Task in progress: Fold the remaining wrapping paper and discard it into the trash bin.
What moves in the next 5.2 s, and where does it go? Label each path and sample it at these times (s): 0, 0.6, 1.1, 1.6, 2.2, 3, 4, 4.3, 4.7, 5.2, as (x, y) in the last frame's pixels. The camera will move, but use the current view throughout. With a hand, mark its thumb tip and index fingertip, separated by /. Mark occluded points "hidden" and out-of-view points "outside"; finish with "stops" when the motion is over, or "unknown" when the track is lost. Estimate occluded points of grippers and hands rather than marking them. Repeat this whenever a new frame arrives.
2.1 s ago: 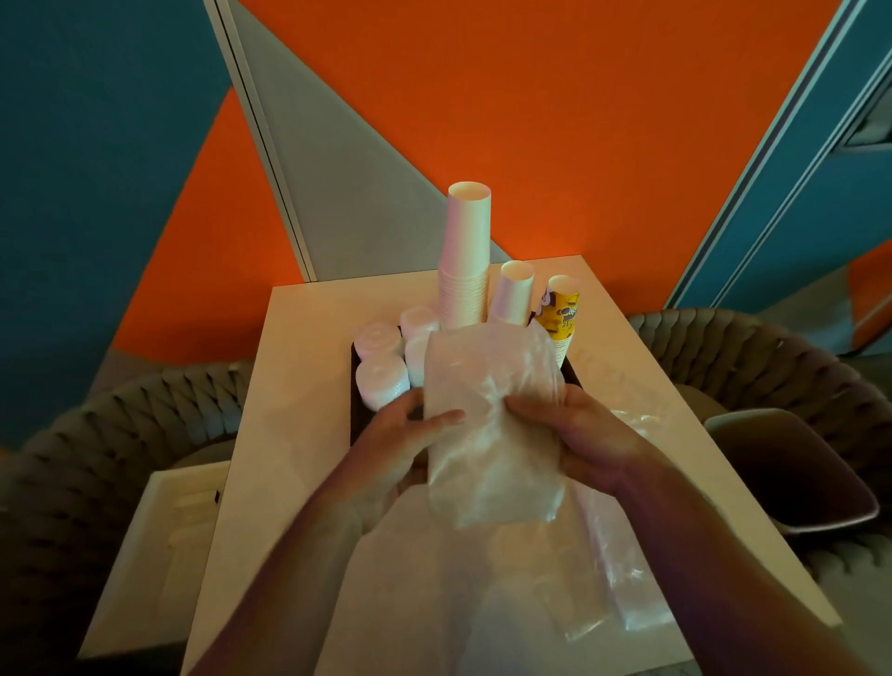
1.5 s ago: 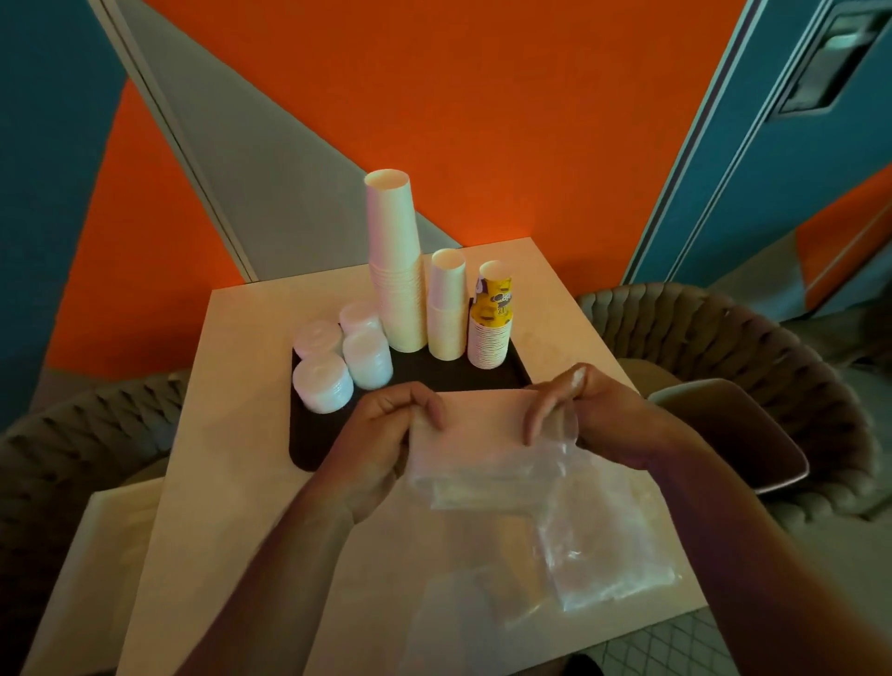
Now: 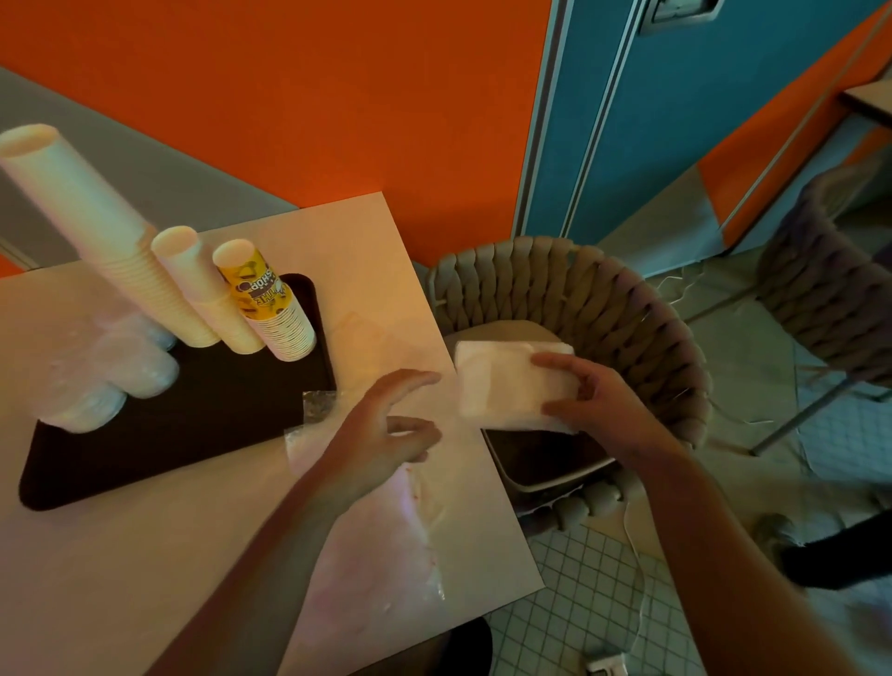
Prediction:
translucent white wrapping paper bundle: (513, 385) (536, 426) hidden hidden hidden hidden hidden hidden hidden hidden
red-printed wrapping paper pack: (374, 537) (374, 537) (364, 519) (374, 512) (381, 512) (386, 510) (392, 506) (361, 477) (331, 447) (335, 450)
left hand: (446, 431)/(445, 374) (372, 474)/(385, 453) (301, 502)/(297, 478) (307, 508)/(300, 472) (309, 507)/(299, 468) (308, 488)/(287, 466) (347, 498)/(351, 480) (310, 475)/(317, 453) (267, 469)/(285, 450) (202, 460)/(228, 443)
right hand: (543, 411)/(533, 361) (571, 431)/(545, 395) (442, 412)/(435, 400) (390, 407)/(390, 416) (385, 410)/(384, 417) (381, 418)/(387, 408) (396, 473)/(421, 443) (353, 452)/(366, 443) (330, 447)/(328, 437) (350, 406)/(329, 409)

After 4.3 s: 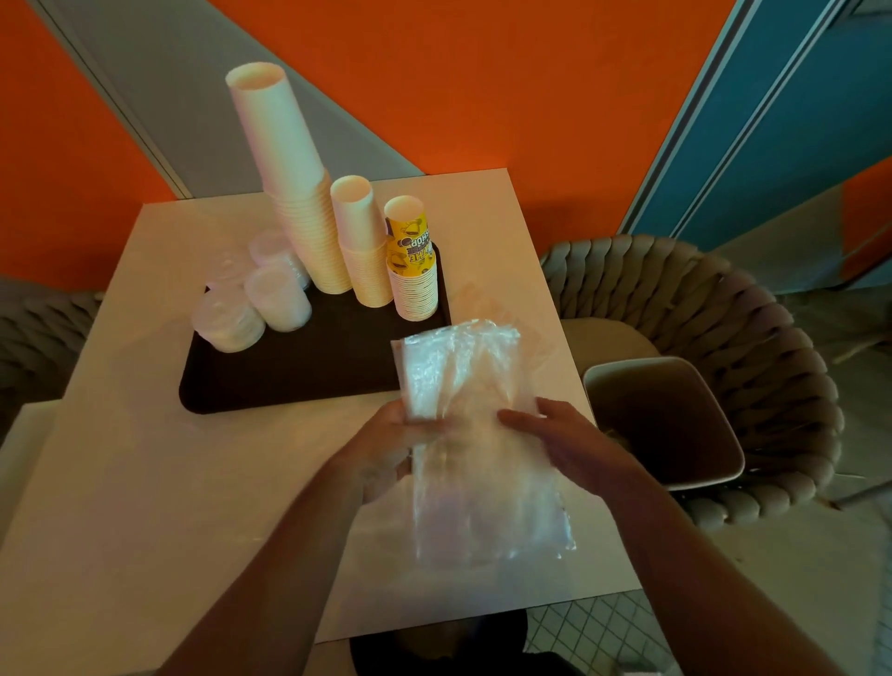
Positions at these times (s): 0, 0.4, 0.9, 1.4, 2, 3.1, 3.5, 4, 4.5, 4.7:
red-printed wrapping paper pack: (477, 443) (457, 411) (461, 417) (452, 474) (424, 383) (505, 416) (588, 409) (676, 417) (632, 435) (626, 445)
left hand: (456, 430)/(458, 411) (433, 416)/(443, 403) (386, 396)/(411, 386) (412, 462)/(444, 430) (419, 407)/(398, 330) (496, 477)/(476, 334) (565, 470)/(560, 347) (530, 482)/(532, 412) stops
right hand: (497, 417)/(496, 411) (488, 409)/(476, 399) (507, 373)/(492, 372) (448, 385)/(438, 396) (441, 395)/(432, 364) (528, 464)/(517, 344) (615, 469)/(609, 343) (677, 441)/(702, 386) (651, 437)/(649, 399) (661, 445)/(653, 408)

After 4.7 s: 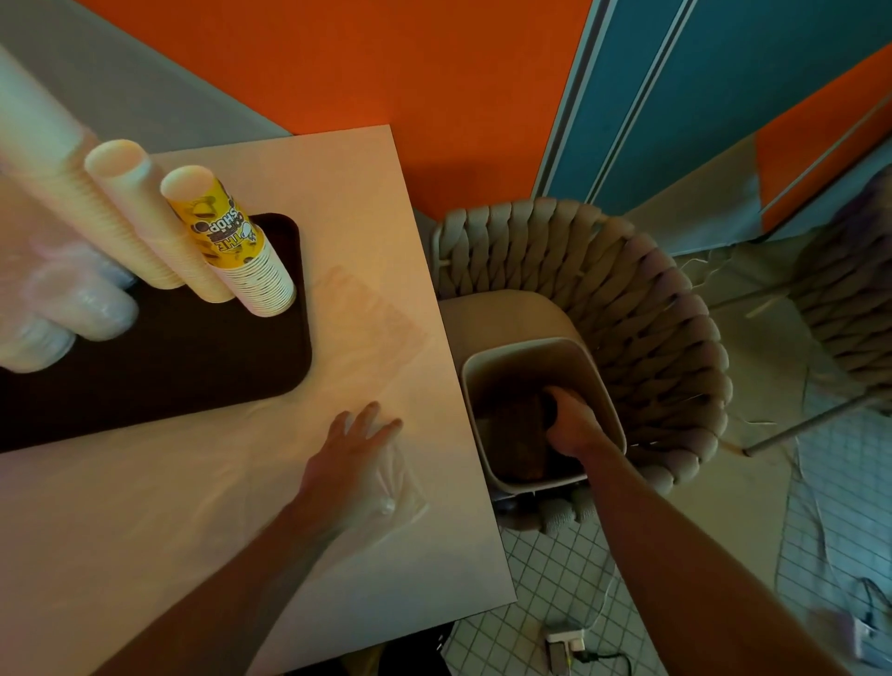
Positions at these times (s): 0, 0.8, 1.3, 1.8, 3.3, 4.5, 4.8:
thin translucent wrapping sheets: (355, 502) (355, 502) (345, 474) (351, 491) (344, 485) (233, 550) (284, 528)
left hand: (393, 499)/(400, 412) (206, 600)/(235, 517) (203, 591)/(203, 518) (280, 633)/(293, 537) (100, 660)/(104, 580) (145, 532)/(171, 485) (165, 558)/(163, 491)
right hand: (549, 433)/(546, 392) (319, 513)/(352, 439) (296, 544)/(356, 485) (305, 505)/(308, 501) (309, 537)/(346, 468) (205, 547)/(196, 540) (297, 528)/(300, 517)

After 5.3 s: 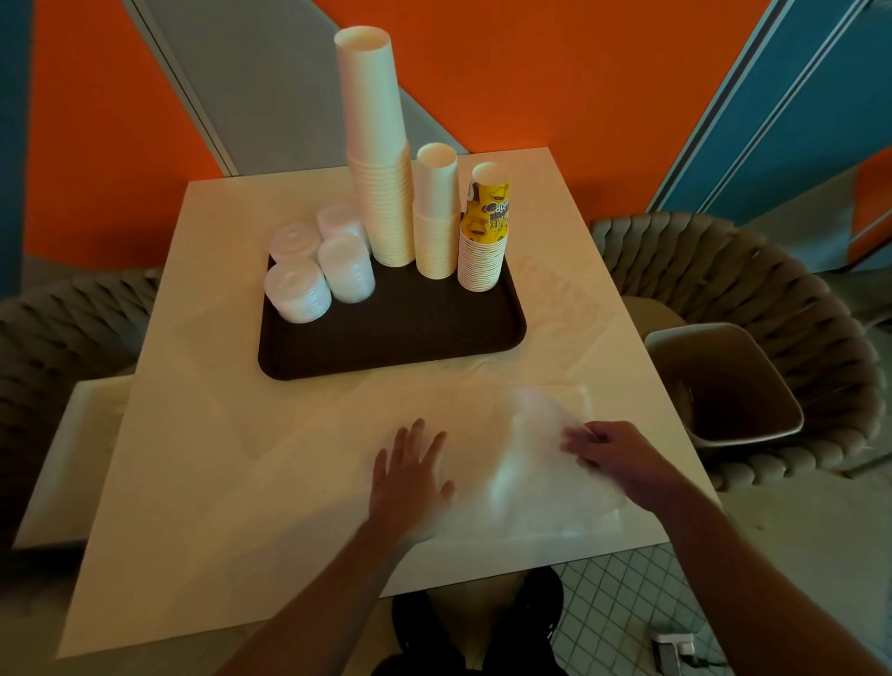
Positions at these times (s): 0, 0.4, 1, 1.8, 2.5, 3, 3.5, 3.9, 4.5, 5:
thin translucent wrapping sheets: (523, 460) (524, 463) (505, 463) (467, 475) (483, 470) (487, 476) (486, 477) (409, 474) stops
single faintly printed wrapping sheet: (560, 309) (560, 309) (560, 309) (560, 309) (560, 309) (560, 309) (560, 309) (549, 338) (513, 387) (437, 432)
left hand: (453, 473)/(442, 423) (456, 488)/(447, 427) (360, 431)/(348, 393) (424, 456)/(410, 416) (457, 462)/(436, 411) (443, 472)/(434, 417) (444, 491)/(435, 425) (368, 504)/(349, 435) (377, 482)/(357, 427) (374, 440)/(355, 391)
right hand: (564, 451)/(565, 448) (597, 445)/(603, 432) (496, 484)/(519, 424) (440, 485)/(472, 433) (521, 485)/(513, 472) (544, 496)/(538, 485) (561, 451)/(563, 440) (490, 393)/(485, 371) (497, 403)/(496, 408) (384, 465)/(384, 462)

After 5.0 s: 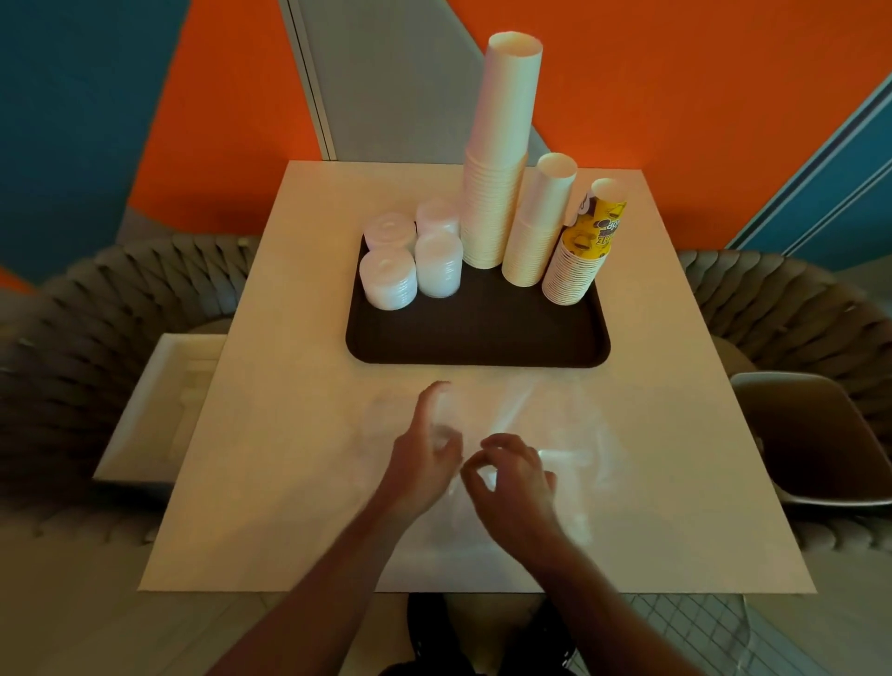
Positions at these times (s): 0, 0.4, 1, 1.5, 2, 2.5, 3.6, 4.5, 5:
thin translucent wrapping sheets: (481, 481) (481, 481) (481, 481) (481, 481) (470, 471) (466, 479) (490, 467) (521, 468) (517, 466)
single faintly printed wrapping sheet: (523, 439) (450, 457) (445, 471) (446, 471) (438, 471) hidden hidden hidden hidden
left hand: (463, 436)/(451, 384) (399, 458)/(426, 440) (390, 444)/(416, 411) (402, 421)/(386, 379) (399, 408)/(390, 397) (399, 494)/(403, 439) (451, 476)/(446, 386) (559, 486)/(544, 402) (472, 453)/(448, 422)
right hand: (468, 462)/(465, 460) (469, 472)/(475, 449) (466, 472)/(481, 421) (464, 481)/(478, 426) (468, 491)/(476, 436) (479, 485)/(478, 437) (516, 486)/(515, 437) (566, 470)/(563, 427) (537, 476)/(535, 427)

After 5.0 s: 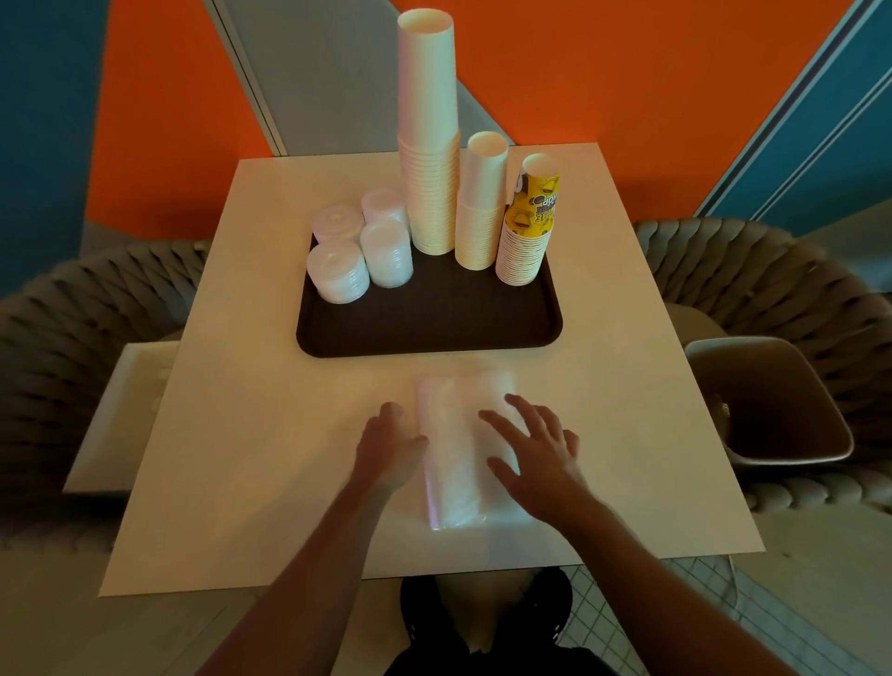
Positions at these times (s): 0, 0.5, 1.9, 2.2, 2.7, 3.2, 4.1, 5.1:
thin translucent wrapping sheets: (470, 449) (481, 457) (506, 462) (511, 451) (507, 414) (519, 354) (534, 326) (581, 324)
left hand: (423, 440)/(401, 411) (459, 443)/(439, 442) (486, 473)/(495, 419) (500, 463)/(509, 414) (484, 411)/(498, 371) (459, 336)/(426, 236) (530, 357)/(535, 293) (569, 394)/(557, 255)
right hand: (487, 457)/(484, 409) (494, 485)/(492, 439) (522, 494)/(522, 443) (523, 474)/(553, 411) (531, 406)/(518, 403) (554, 345)/(537, 329) (612, 280)/(522, 297) (609, 407)/(599, 279)

